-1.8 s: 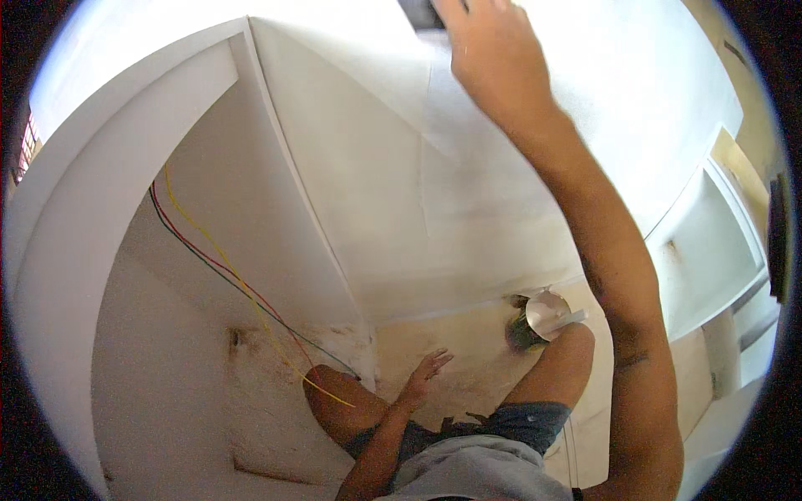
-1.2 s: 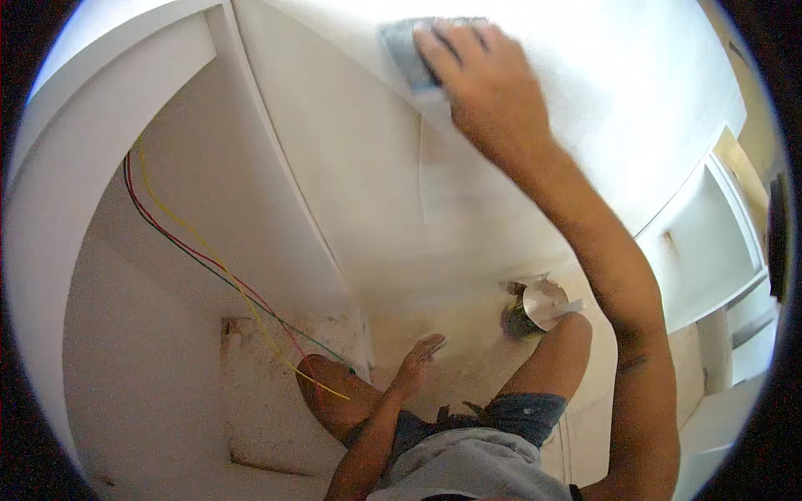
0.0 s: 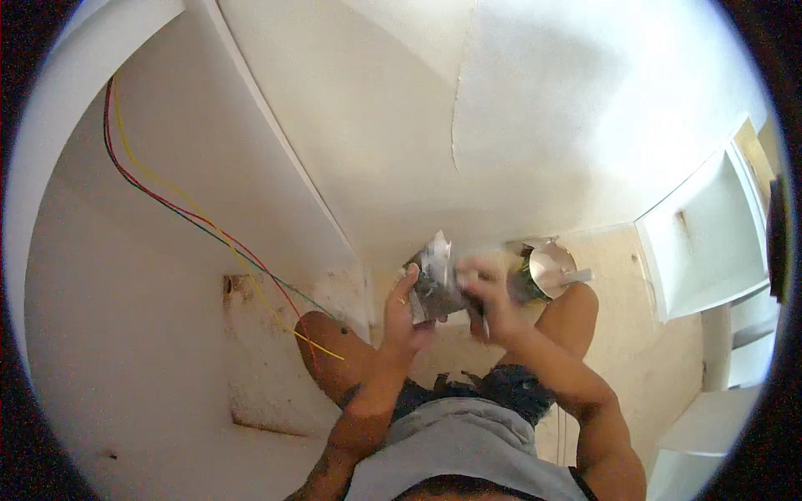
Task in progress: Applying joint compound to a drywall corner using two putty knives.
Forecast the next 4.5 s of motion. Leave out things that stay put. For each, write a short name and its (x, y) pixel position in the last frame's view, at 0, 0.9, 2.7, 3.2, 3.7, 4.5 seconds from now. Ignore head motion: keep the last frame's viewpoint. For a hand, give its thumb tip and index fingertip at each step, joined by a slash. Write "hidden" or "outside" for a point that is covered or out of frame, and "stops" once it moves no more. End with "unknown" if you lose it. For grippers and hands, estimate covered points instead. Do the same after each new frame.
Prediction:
wide metal putty knife with black grip: (469, 286) outside outside outside (486, 2) (471, 192)
wide metal putty knife smeared with compound: (432, 278) (443, 311) (443, 306) (442, 301) (450, 304) (450, 280)
left hand: (403, 271)/(422, 267) (429, 329)/(448, 306) (442, 318)/(450, 298) (434, 316)/(448, 295) (444, 320)/(459, 296) (436, 280)/(446, 275)
right hand: (466, 309)/(449, 283) outside (543, 42)/(527, 10) (503, 9)/outside (510, 20)/outside (481, 208)/(469, 183)

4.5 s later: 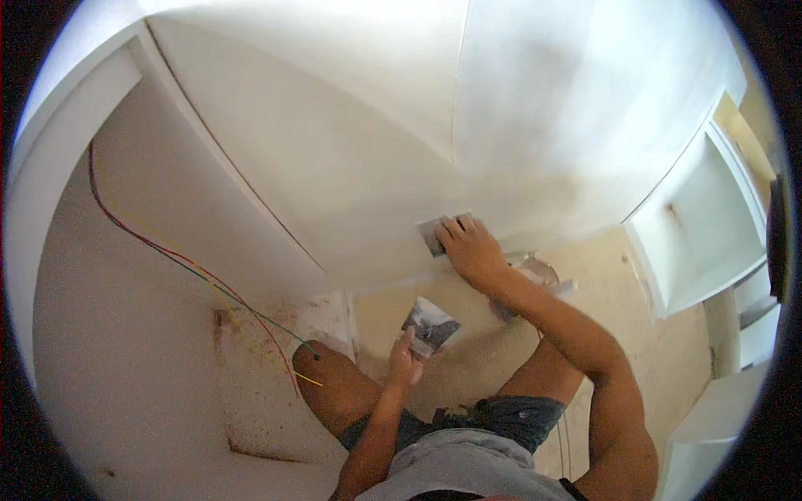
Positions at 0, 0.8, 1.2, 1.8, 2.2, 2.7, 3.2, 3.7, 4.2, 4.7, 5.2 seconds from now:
wide metal putty knife with black grip: (441, 234) (491, 298) outside outside (452, 68) (445, 185) (467, 314) (482, 292) outside outside (481, 66)
wide metal putty knife smeared with compound: (430, 327) (445, 288) (448, 339) (425, 339) (428, 338) (415, 335) (420, 311) (447, 299) (454, 340) (429, 343) (431, 344)
left hand: (413, 329)/(425, 322) (436, 321)/(463, 303) (434, 357)/(461, 339) (420, 357)/(435, 333) (428, 348)/(437, 331) (411, 353)/(409, 330) (389, 308)/(409, 301) (438, 319)/(443, 280) (440, 353)/(469, 335) (430, 359)/(440, 337) (426, 358)/(442, 336)
right hand: (454, 250)/(438, 225) (510, 299)/(497, 290) outside outside (477, 90)/(457, 56) (458, 204)/(441, 179) (466, 321)/(450, 296) (498, 291)/(487, 285) outside outside (505, 93)/(479, 57)

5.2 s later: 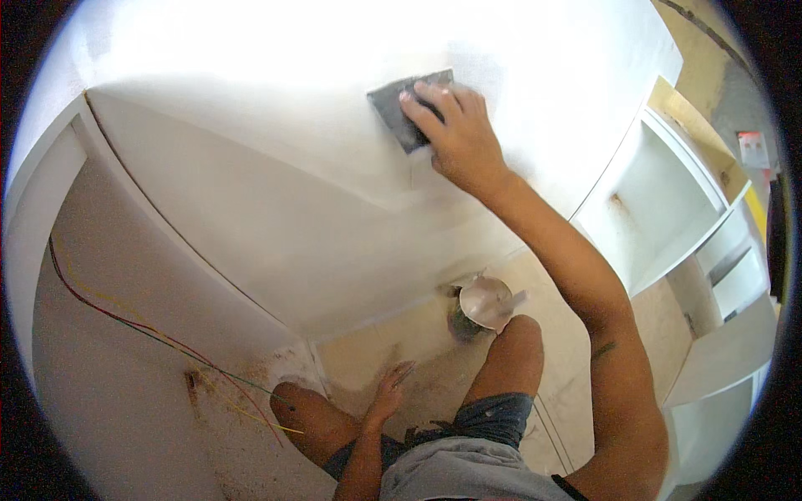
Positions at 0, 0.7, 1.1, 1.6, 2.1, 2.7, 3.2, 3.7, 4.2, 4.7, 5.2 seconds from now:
wide metal putty knife with black grip: (410, 108) (422, 234) (422, 316) (436, 11) (416, 258) (434, 384) (452, 374) (464, 338) (443, 336) (436, 352) (440, 353)
wide metal putty knife smeared with compound: (402, 373) (414, 351) (398, 360) (405, 371) (383, 362) (396, 375) (404, 368) (411, 371) (395, 376) (366, 344) (399, 368)
left hand: (401, 387)/(411, 363) (396, 351)/(408, 341) (363, 348)/(385, 341) (373, 366)/(395, 352) (360, 363)/(371, 354) (381, 367)/(397, 362) (378, 368)/(389, 358) (379, 370)/(383, 368) (376, 374)/(392, 380) (369, 358)/(361, 358) (413, 383)/(393, 357)
right hand: (435, 130)/(407, 100) (431, 248)/(415, 233) (432, 325)/(416, 301) (469, 33)/(443, 0) (432, 273)/(417, 253) (442, 401)/(446, 394) (441, 372)/(434, 362) (467, 349)/(475, 338) (450, 343)/(434, 333) (446, 357)/(442, 348) (449, 354)/(443, 346)

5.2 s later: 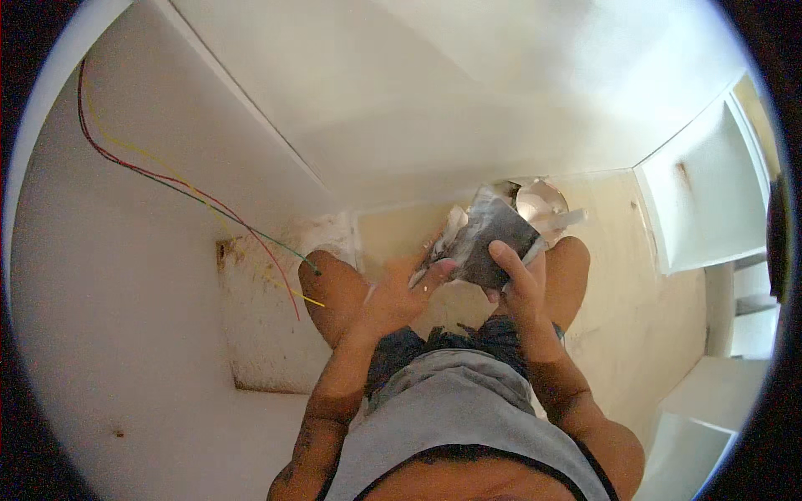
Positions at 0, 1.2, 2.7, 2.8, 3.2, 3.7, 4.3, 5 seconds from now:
wide metal putty knife with black grip: (491, 238) (541, 237) (523, 209) (569, 211) (551, 216) (602, 209) (610, 216) (573, 214)
wide metal putty knife smeared with compound: (442, 244) (516, 227) (416, 278) (453, 278) (465, 255) (544, 210) (580, 204) (546, 233)
left hand: (455, 264)/(438, 231) (512, 226)/(507, 216) (431, 273)/(427, 280) (442, 272)/(441, 280) (456, 243)/(460, 243) (537, 194)/(540, 198) (571, 187)/(579, 191) (531, 208)/(539, 211)
right hand: (503, 240)/(496, 232) (551, 273)/(557, 238) (531, 217)/(535, 217) (543, 225)/(547, 223) (555, 219)/(557, 217) (604, 219)/(606, 210) (607, 235)/(608, 214) (574, 233)/(578, 228)

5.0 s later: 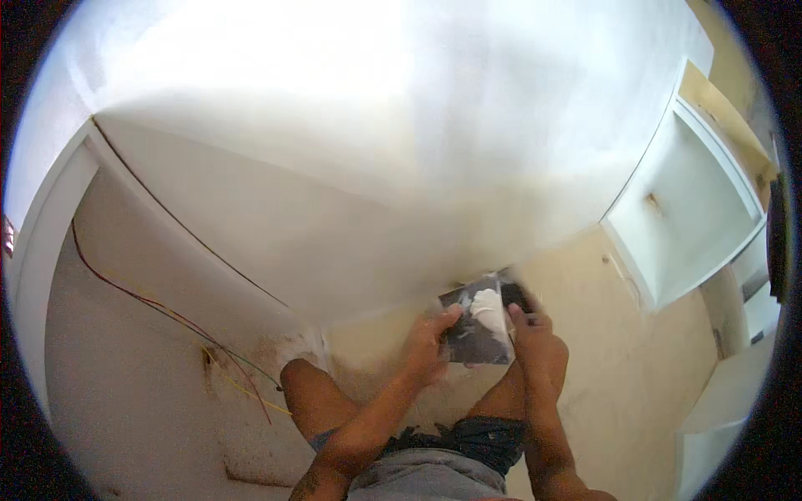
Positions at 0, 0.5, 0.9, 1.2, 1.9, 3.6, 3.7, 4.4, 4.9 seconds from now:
wide metal putty knife with black grip: (514, 294) (530, 265) (480, 287) (492, 243) outside (456, 259) (464, 237) (441, 128) (451, 223)
wide metal putty knife smeared with compound: (475, 323) (457, 287) (445, 277) (412, 326) (399, 349) (420, 313) (422, 314) (411, 312) (414, 312)
left hand: (452, 302)/(466, 302) (432, 298)/(430, 287) (437, 295)/(453, 266) (401, 338)/(423, 321) (398, 363)/(410, 343) (396, 297)/(411, 293) (393, 299)/(409, 294) (384, 306)/(399, 301) (389, 308)/(403, 299)
right hand: (515, 313)/(524, 307) (542, 285)/(532, 281) (494, 295)/(484, 290) (504, 242)/(492, 233) outside (469, 273)/(450, 248) (477, 255)/(453, 231) (458, 145)/(434, 121) (461, 239)/(445, 220)

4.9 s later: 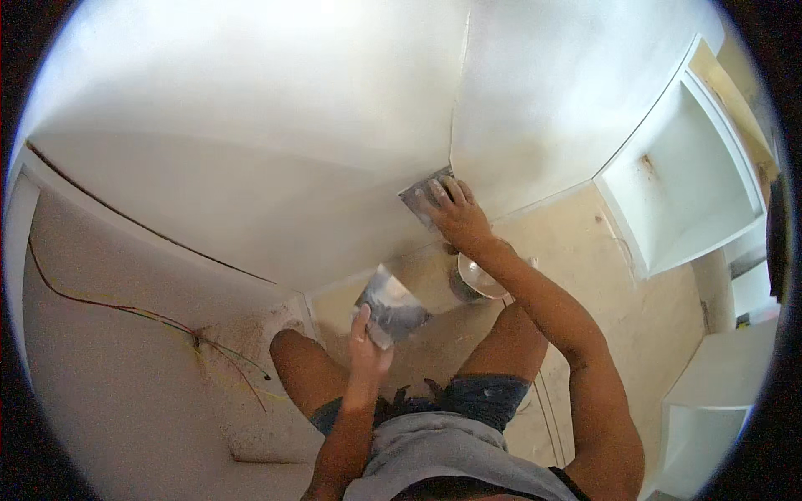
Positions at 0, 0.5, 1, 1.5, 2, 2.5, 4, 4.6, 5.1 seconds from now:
wide metal putty knife with black grip: (429, 197) (434, 260) (474, 230) outside outside (430, 134) (531, 157) outside (454, 38)
wide metal putty knife smeared with compound: (391, 307) (404, 291) (398, 272) (409, 318) (397, 320) (383, 337) (420, 306) (370, 334) (376, 336)
left hand: (362, 306)/(377, 292) (372, 282)/(393, 273) (379, 291)/(412, 270) (395, 340)/(421, 320) (387, 340)/(409, 318) (384, 355)/(395, 325) (388, 321)/(435, 312) (372, 353)/(379, 328) (376, 352)/(380, 324)
right hand: (440, 214)/(422, 193) (443, 276)/(433, 250) (492, 252)/(487, 226) outside outside (441, 153)/(416, 127) (560, 174)/(530, 159) outside (485, 65)/(448, 28)

